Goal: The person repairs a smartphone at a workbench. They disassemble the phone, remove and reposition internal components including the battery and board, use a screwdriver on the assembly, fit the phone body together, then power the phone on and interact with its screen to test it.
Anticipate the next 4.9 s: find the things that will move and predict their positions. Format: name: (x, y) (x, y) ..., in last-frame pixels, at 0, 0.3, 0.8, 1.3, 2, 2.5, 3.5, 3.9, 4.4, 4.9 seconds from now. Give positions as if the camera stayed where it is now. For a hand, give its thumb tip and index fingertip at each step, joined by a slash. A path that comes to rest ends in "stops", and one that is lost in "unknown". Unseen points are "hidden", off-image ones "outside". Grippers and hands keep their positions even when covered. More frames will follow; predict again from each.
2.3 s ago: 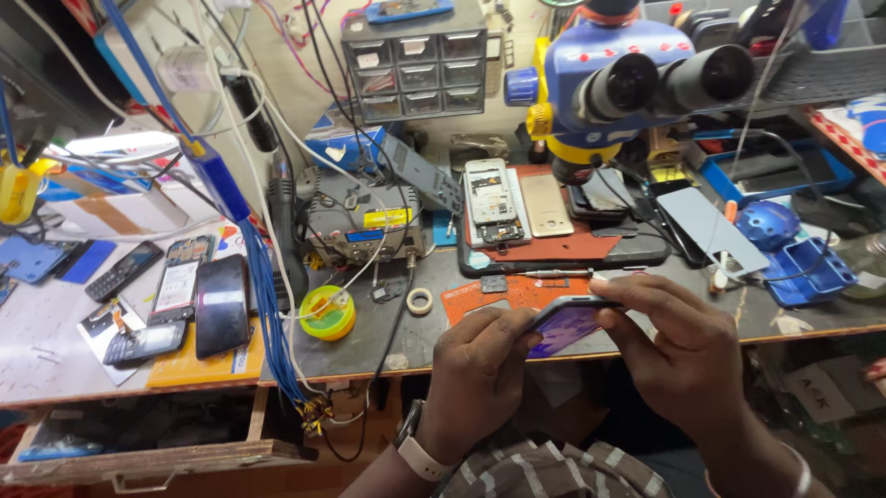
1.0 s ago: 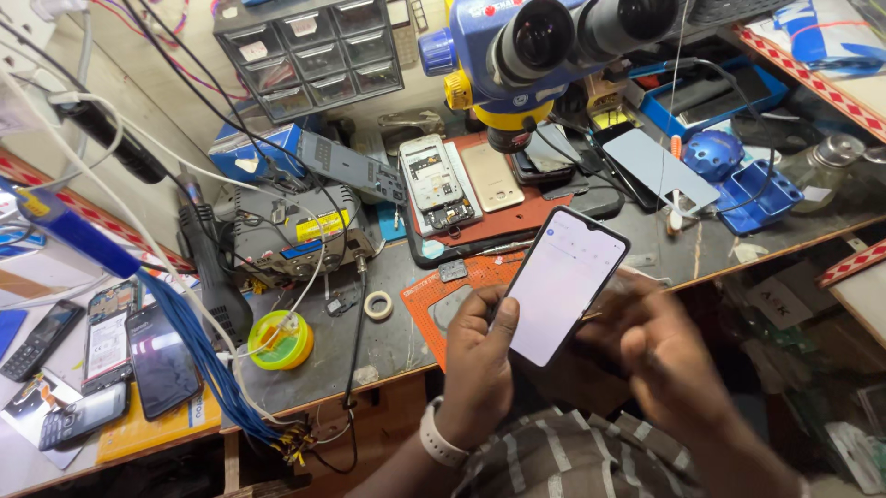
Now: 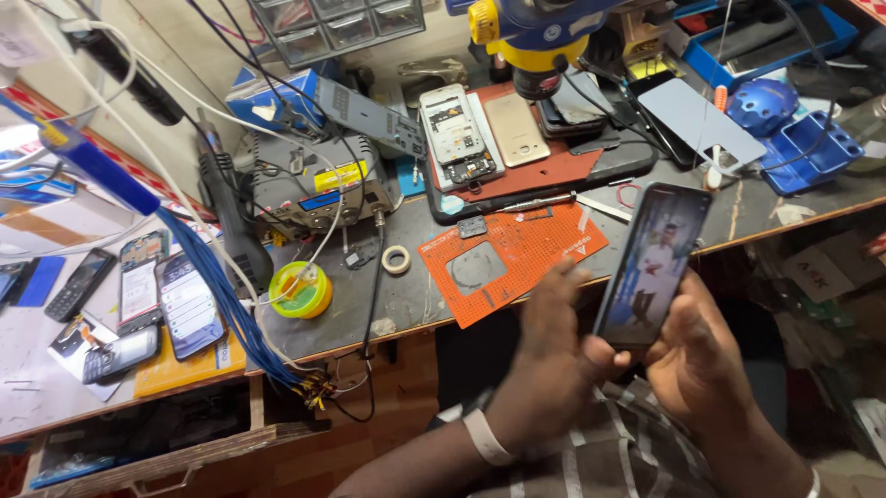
light blue smartphone with open back: (652, 266) (681, 268) (714, 256) (781, 287) (691, 252) (662, 259) (622, 254) (596, 214) (548, 183) (564, 188)
left hand: (607, 338)/(573, 267) (508, 273)/(493, 259) (615, 338)/(609, 324) (634, 330)/(635, 342) (572, 304)/(581, 311) (553, 305)/(565, 309) (532, 321)/(536, 321) (571, 246)/(544, 212) (513, 158)/(523, 150) (526, 156)/(539, 150)
right hand: (698, 301)/(642, 266) (729, 318)/(665, 272) (683, 338)/(698, 255) (817, 328)/(763, 286) (652, 308)/(745, 239) (636, 295)/(726, 244) (615, 293)/(673, 227) (586, 261)/(652, 185) (567, 205)/(589, 166) (578, 221)/(609, 152)

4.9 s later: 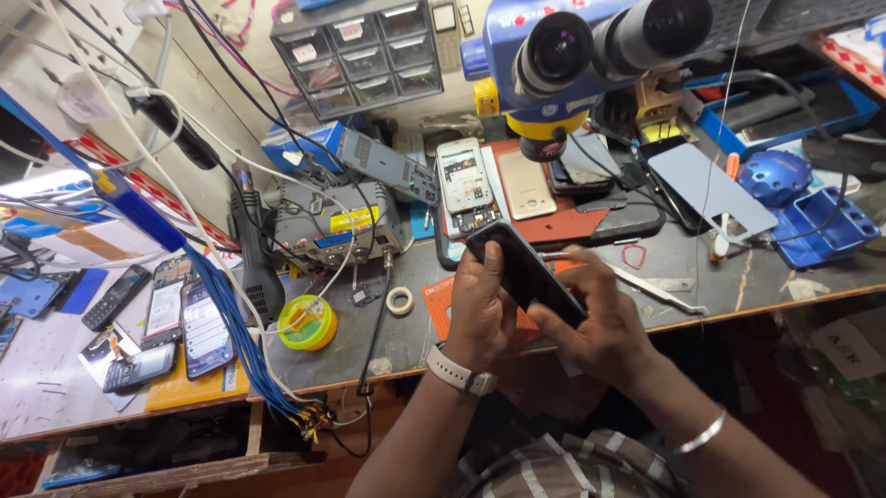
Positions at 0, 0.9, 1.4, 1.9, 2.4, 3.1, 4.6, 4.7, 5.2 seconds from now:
light blue smartphone with open back: (526, 277) (550, 348) (555, 371) (565, 382) (578, 399) (566, 402) (540, 353) (544, 351) (538, 341)
left hand: (489, 244)/(504, 237) (470, 282)/(502, 285) (472, 293)/(506, 300) (473, 296)/(509, 303) (466, 301)/(503, 307) (462, 302)/(500, 310) (491, 297)/(501, 298) stops
right hand: (539, 311)/(573, 245) (592, 340)/(513, 346) (612, 357)/(521, 367) (609, 372)/(523, 383) (645, 391)/(529, 390) (614, 397)/(519, 397) (564, 394)/(580, 336) (566, 385)/(582, 337) (561, 367)/(564, 328)

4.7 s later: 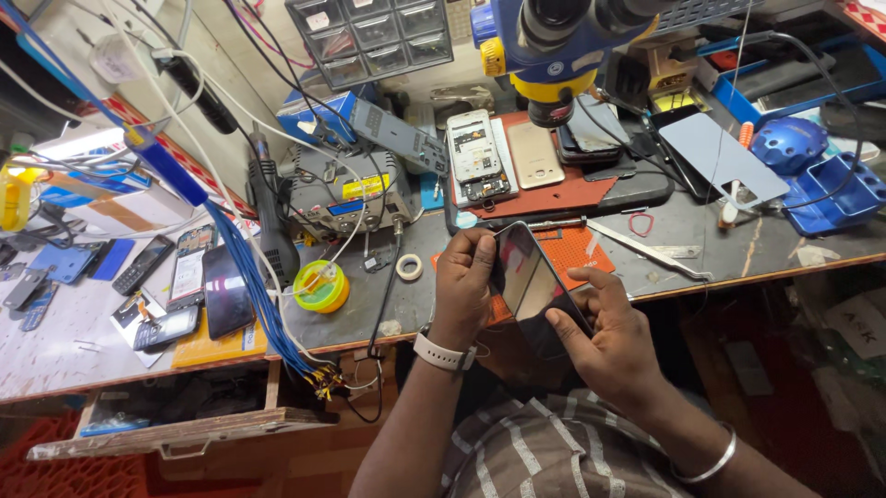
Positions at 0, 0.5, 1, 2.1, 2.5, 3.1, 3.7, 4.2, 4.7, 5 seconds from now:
light blue smartphone with open back: (537, 289) (532, 281) (526, 231) (512, 229) (504, 226) stops
right hand: (556, 319)/(572, 275) (552, 304)/(556, 268) (557, 249)/(569, 210) (498, 280)/(544, 215) (487, 275)/(529, 214) (488, 276)/(537, 215) (492, 276)/(539, 218) stops

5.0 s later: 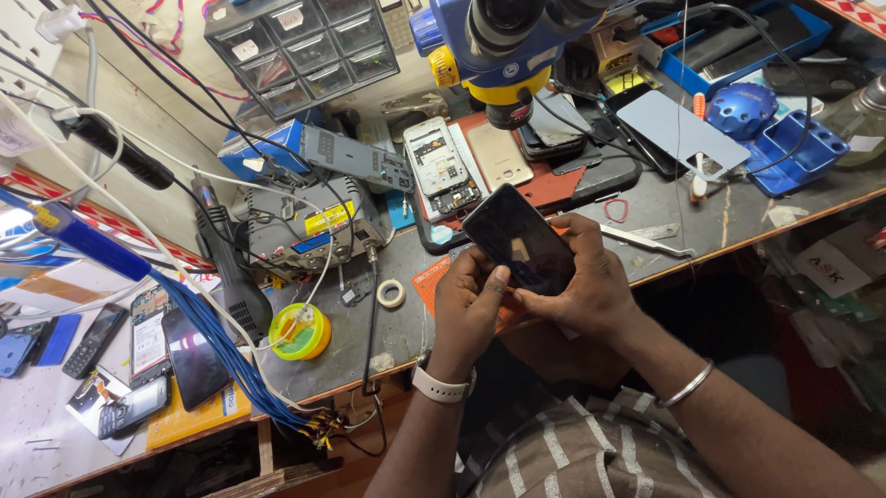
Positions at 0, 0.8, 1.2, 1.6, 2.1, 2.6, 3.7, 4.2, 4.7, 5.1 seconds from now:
light blue smartphone with open back: (519, 241) (452, 254) (454, 266) (466, 258) (464, 259) (461, 262) (508, 264) stops
silver precision screwdriver: hidden (533, 214) (524, 210) (565, 189) (576, 204) (558, 208) (558, 222) (560, 224) stops
left hand: (502, 270)/(505, 258) (428, 232)/(472, 219) (416, 245)/(473, 227) (425, 243)/(477, 220) (420, 243)/(471, 215) (430, 245)/(480, 225) (511, 264)/(511, 263) stops
right hand: (519, 297)/(557, 222) (613, 223)/(622, 208) (560, 204)/(561, 199) (585, 187)/(586, 174) (568, 218)/(581, 185) (557, 219)/(570, 193) (565, 228)/(573, 199) (566, 230)/(576, 201) stops

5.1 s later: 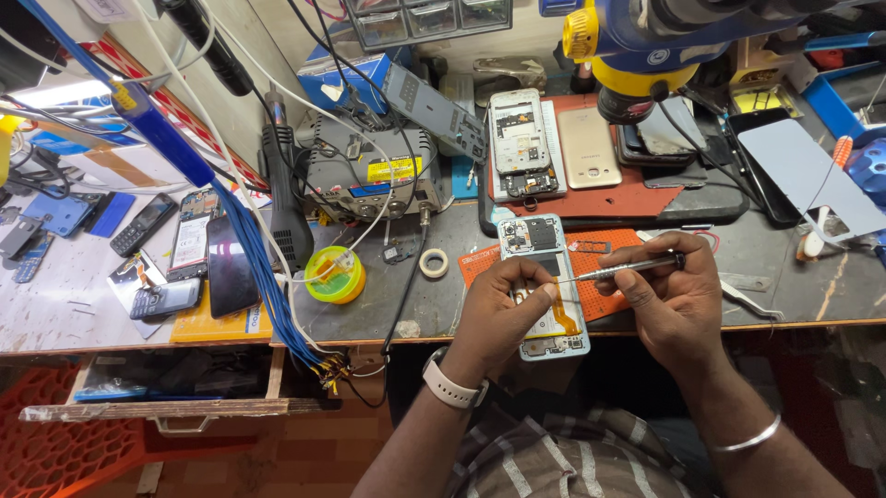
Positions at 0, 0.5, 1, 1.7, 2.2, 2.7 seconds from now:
light blue smartphone with open back: (545, 288) (545, 286) (556, 303) (553, 304) (553, 310) (555, 331)
silver precision screwdriver: (624, 268) (629, 265) (602, 240) (572, 249) (557, 252) (548, 262)
left hand: (553, 294)/(551, 289) (555, 299)/(537, 249) (539, 286)/(528, 218) (534, 289)/(524, 216) (529, 296)/(519, 226) (531, 318)/(540, 250)
right hand: (625, 276)/(649, 249) (628, 271)/(655, 237) (589, 251)/(608, 208) (548, 268)/(565, 227) (533, 274)/(549, 238) (523, 267)/(533, 236)

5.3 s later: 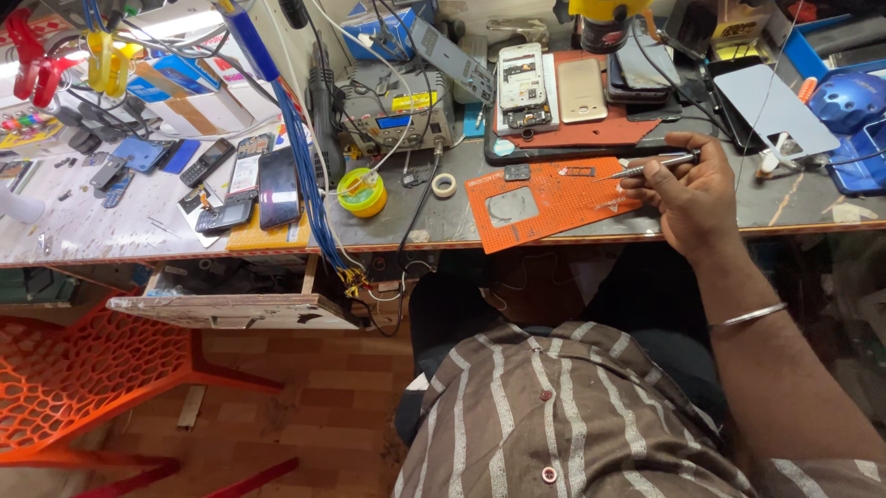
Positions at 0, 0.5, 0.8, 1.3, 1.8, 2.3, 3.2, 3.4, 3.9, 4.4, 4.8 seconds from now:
silver precision screwdriver: (653, 166) (655, 170) (654, 170) (648, 145) (605, 95) (570, 109) (574, 101) (574, 101) (574, 101) hidden hidden
white phone housing frame: (522, 76) (522, 76) (522, 76) (522, 76) (519, 72) (526, 52) (499, 25) (499, 25) (550, 141) (546, 155) (546, 148)
gold phone screen and board assembly: (526, 118) (526, 118) (526, 118) (526, 118) (526, 118) (526, 118) (517, 99) (545, 96) (635, 135) (563, 162) (559, 163)
right hand: (654, 163)/(670, 139) (655, 166)/(672, 143) (654, 166)/(670, 143) (648, 146)/(664, 123) (608, 107)/(617, 101) (581, 130)/(581, 127) (462, 75)/(463, 57) (483, 33)/(472, 14) (582, 31)/(578, 25) (530, 65)/(529, 55) (520, 63)/(521, 46)

